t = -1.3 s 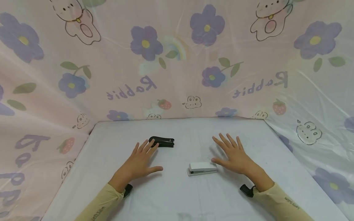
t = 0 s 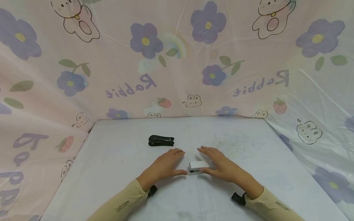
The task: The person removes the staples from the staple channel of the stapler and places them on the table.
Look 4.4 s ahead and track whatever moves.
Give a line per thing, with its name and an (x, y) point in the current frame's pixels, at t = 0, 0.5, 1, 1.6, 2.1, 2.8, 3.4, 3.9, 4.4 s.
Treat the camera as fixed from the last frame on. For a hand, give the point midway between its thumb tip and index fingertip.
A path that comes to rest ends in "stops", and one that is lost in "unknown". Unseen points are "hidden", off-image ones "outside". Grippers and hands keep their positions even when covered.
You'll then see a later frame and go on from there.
white stapler: (200, 167) (200, 167) (200, 167) (201, 166) (202, 166) (205, 167) (208, 166) (212, 166) (209, 167)
left hand: (187, 164) (191, 169) (190, 173) stops
right hand: (200, 161) (197, 165) (195, 168) (196, 168) (200, 165) (215, 161) (227, 159) (234, 164) (215, 162)

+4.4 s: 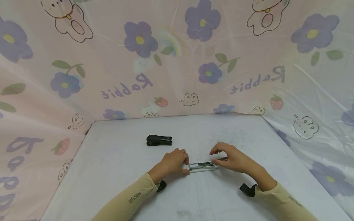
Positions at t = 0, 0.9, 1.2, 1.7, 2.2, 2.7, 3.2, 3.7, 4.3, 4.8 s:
white stapler: (207, 165) (208, 164) (208, 164) (207, 164) (206, 164) (209, 164) (208, 163) (209, 163) (209, 164) (234, 159)
strip of silver staples: (194, 165) (194, 165) (194, 165) (194, 165) (194, 165) (197, 164) (199, 177) (201, 181) stops
left hand: (189, 171) (189, 171) (189, 172) (189, 172) (189, 172) (189, 172) (189, 172) (189, 171) (189, 172) (175, 167)
right hand: (213, 160) (202, 171) (200, 171) (200, 168) (198, 166) (202, 166) (204, 179) (206, 184) (207, 183) (197, 169)

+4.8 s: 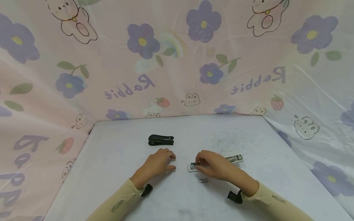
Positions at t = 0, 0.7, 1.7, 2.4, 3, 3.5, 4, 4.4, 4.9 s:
left hand: (176, 166) (149, 150) (152, 144) stops
right hand: (198, 168) (176, 148) (159, 139) (155, 140) (156, 140) (157, 137) (169, 133) (176, 133) (180, 134)

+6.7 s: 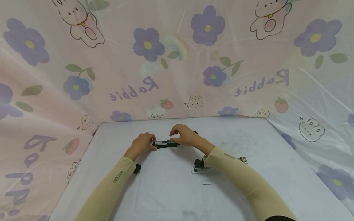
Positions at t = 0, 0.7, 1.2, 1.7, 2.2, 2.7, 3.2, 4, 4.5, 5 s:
strip of silver staples: (159, 142) (159, 142) (159, 142) (159, 143) (158, 142) (158, 142) (160, 140) (164, 150) (166, 153) (167, 154)
right hand: (172, 139) (164, 145) (163, 146) (163, 143) (162, 142) (161, 141) (164, 140) (168, 149) (169, 153) (171, 154)

